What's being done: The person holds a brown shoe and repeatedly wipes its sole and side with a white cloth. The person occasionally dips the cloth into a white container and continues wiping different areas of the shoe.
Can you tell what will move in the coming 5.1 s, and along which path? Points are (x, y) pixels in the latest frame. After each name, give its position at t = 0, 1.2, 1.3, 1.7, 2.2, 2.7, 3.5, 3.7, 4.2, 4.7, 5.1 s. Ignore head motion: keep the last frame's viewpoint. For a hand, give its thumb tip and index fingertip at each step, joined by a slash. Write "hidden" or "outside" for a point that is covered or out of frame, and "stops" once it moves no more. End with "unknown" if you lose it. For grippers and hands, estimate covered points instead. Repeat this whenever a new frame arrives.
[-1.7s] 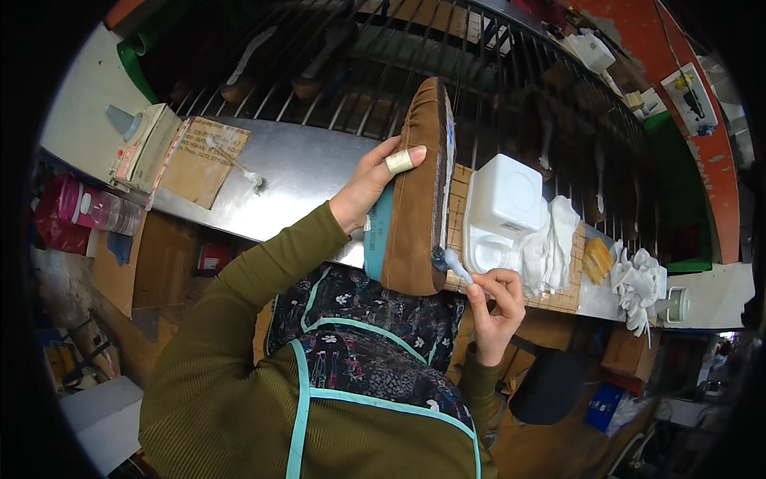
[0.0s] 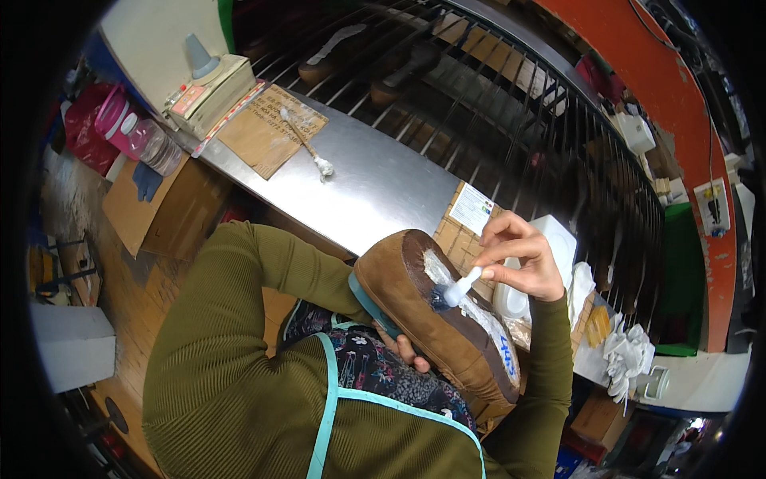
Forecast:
brown shoe on a teal last: (440, 326) (488, 223) (488, 226) (495, 235) (497, 234) (498, 231) (496, 231) (495, 233) (490, 226) hidden hidden
white glue brush with dark bristles: (469, 280) (546, 314) (556, 305) (587, 185) (531, 236) (546, 212) (542, 206) (572, 180) (558, 246) (560, 304) (557, 330)
left hand: (453, 292)/(464, 311) (485, 172)/(501, 200) (484, 175)/(501, 204) (484, 184)/(506, 213) (488, 181)/(511, 211) (493, 175)/(517, 207) (490, 177)/(513, 200) (487, 177)/(510, 207) (486, 174)/(505, 205) unknown
right hand: (481, 283)/(478, 263) (532, 334)/(522, 340) (538, 331)/(534, 333) (568, 240)/(575, 235) (509, 291)/(521, 280) (530, 261)/(542, 253) (525, 253)/(535, 246) (564, 213)/(569, 210) (526, 289)/(537, 281) (538, 326)/(541, 329) (579, 280)/(584, 281)

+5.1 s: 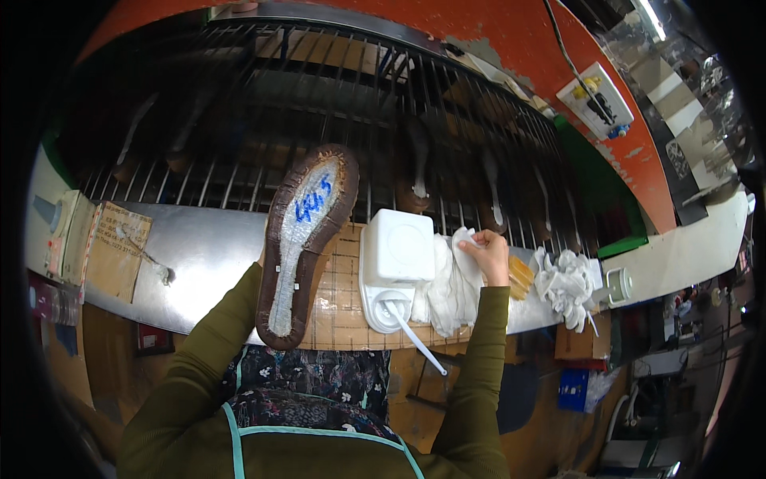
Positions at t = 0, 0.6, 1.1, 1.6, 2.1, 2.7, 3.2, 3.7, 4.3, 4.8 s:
brown shoe on a teal last: hidden hidden (315, 242) (324, 247) (329, 252) (330, 249) (322, 249) (320, 251) (318, 253) (332, 256)
white glue brush with dark bristles: (414, 336) (414, 336) (414, 336) (414, 336) (414, 336) (414, 336) (414, 336) (415, 322) (410, 330) (370, 212)
white sole-shaped fabric piece: (467, 254) (417, 285) (322, 338) (317, 240) (324, 236) (322, 234) (323, 234) (322, 237) (322, 240) (336, 243)
right hand: (465, 241)/(473, 239) (483, 328)/(484, 322) (340, 316)/(339, 306) (335, 189)/(338, 181) (340, 184)/(351, 177) (321, 227)/(367, 165) (359, 330)/(385, 292) (430, 332)/(432, 331) (420, 338)/(422, 336) (386, 237)/(395, 228)

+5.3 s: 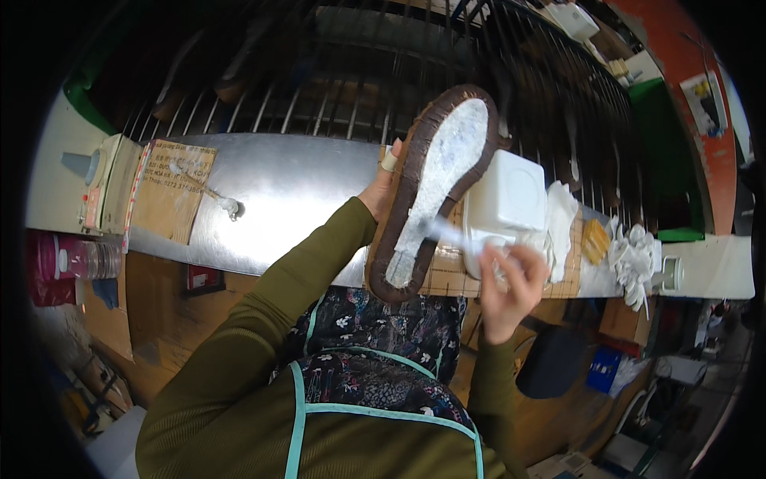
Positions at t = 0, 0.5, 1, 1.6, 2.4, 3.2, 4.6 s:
brown shoe on a teal last: (431, 192) (426, 191) (433, 190) (407, 182) (367, 71) (356, 65) (356, 65)
brown shoe on a teal last: (500, 105) (500, 105) (500, 105) (500, 105) (500, 105) (486, 108) (437, 289)
white glue brush with dark bristles: (467, 243) (440, 280) (508, 127) (493, 271) (515, 288) stops
white sole-shaped fabric piece: (438, 177) (433, 175) (437, 176) (414, 158) (369, 54) (356, 51) (356, 51)
left hand: (392, 136)/(441, 149) (389, 135)/(435, 150) (392, 141)/(439, 153) (375, 140)/(412, 144) (338, 72)/(359, 81) (402, 180)/(436, 178) (387, 370)/(453, 287)
right hand: (475, 256)/(488, 243) (452, 285)/(463, 272) (513, 152)/(519, 150) (494, 284)/(502, 279) (546, 295)/(561, 283) (467, 120)/(484, 115) (489, 398)/(536, 295)

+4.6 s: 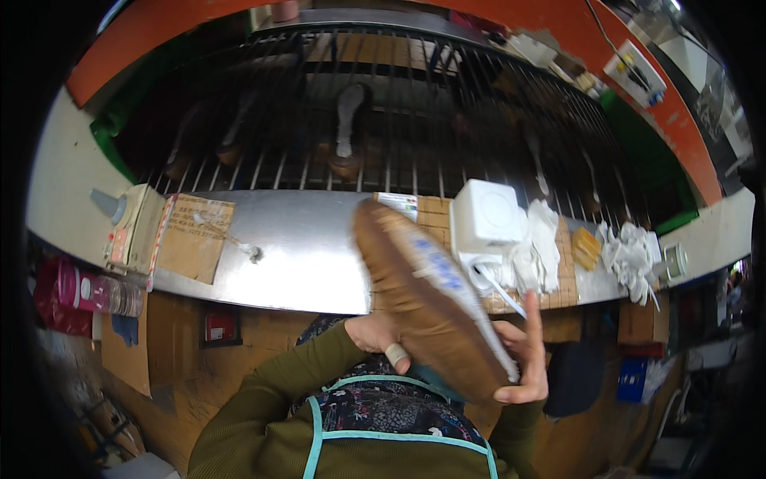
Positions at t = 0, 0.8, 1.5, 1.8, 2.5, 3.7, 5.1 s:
brown shoe on a teal last: (431, 299) (331, 243) (350, 234) (413, 244) (449, 247) (444, 246) (432, 242)
white glue brush with dark bristles: (502, 291) (501, 289) (499, 291) (500, 279) (484, 237) (482, 268) (480, 260)
left hand: (395, 374)/(450, 304) (291, 351)/(295, 207) (328, 243)/(322, 179) (386, 251)/(383, 211) (429, 254)/(431, 246) (430, 234)/(431, 225) (430, 238)/(428, 205)
right hand: (494, 392)/(524, 295) (504, 299)/(507, 292) (505, 293)/(496, 301) (502, 291)/(505, 286) (484, 255)/(491, 238) (487, 275)/(491, 260) (486, 278)/(493, 263)

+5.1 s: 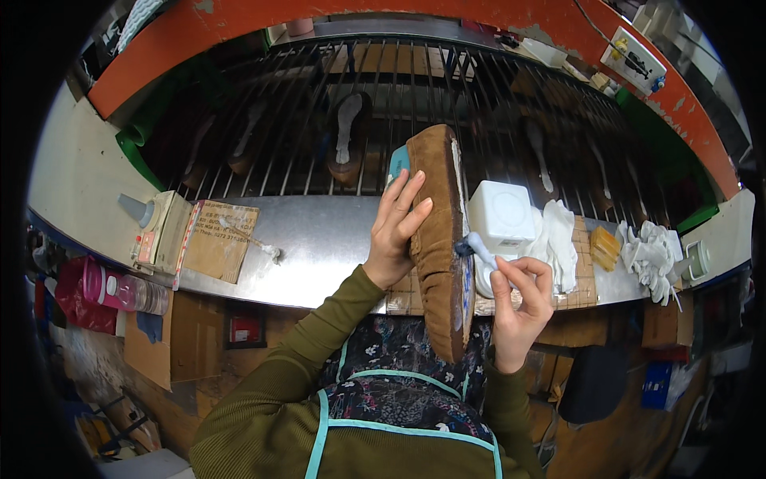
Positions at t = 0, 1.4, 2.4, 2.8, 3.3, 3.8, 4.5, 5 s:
brown shoe on a teal last: (440, 239) (474, 230) (426, 277) (385, 255) (389, 248) (449, 248) (444, 261) (448, 259)
white glue brush with dark bristles: (487, 256) (527, 266) (515, 272) (515, 281) (517, 296) (500, 253) (507, 186) (503, 217)
left hand: (441, 237)/(433, 203) (467, 249)/(462, 178) (407, 345)/(430, 289) (325, 215)/(393, 211) (336, 211)/(398, 214) (431, 260)/(438, 220) (434, 303)/(431, 237) (440, 282)/(443, 227)
right hand: (494, 273)/(500, 258) (514, 277)/(524, 263) (517, 281)/(520, 271) (524, 287)/(524, 285) (522, 298)/(518, 301) (507, 266)/(517, 253) (512, 201)/(517, 188) (505, 225)/(510, 212)

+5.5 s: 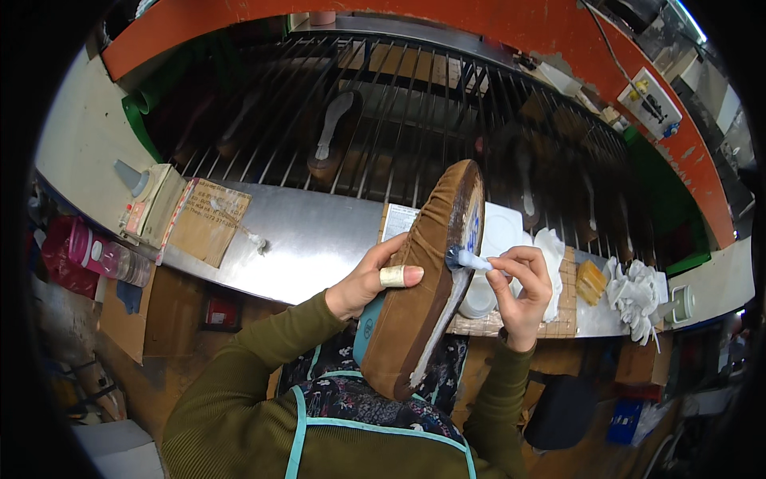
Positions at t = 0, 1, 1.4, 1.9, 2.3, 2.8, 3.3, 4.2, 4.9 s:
brown shoe on a teal last: (425, 281) (394, 273) (391, 273) (394, 260) (396, 252) (399, 252) (398, 271) (356, 343) (395, 366)
white glue brush with dark bristles: (481, 263) (441, 334) (435, 300) (441, 288) (442, 316) (449, 328) (452, 318) (339, 330) (359, 321)
left hand: (423, 271)/(434, 239) (378, 259)/(393, 237) (380, 265)/(388, 236) (388, 257)/(392, 224) (393, 241)/(397, 212) (395, 215)/(405, 209) (396, 212)/(421, 226) (354, 342)/(382, 357) (394, 318)/(417, 374)
right hand: (485, 271)/(491, 260) (444, 340)/(446, 330) (441, 311)/(445, 301) (445, 296)/(447, 282) (445, 322)/(446, 310) (452, 337)/(454, 323) (455, 323)/(454, 309) (351, 320)/(332, 313) (371, 320)/(357, 308)

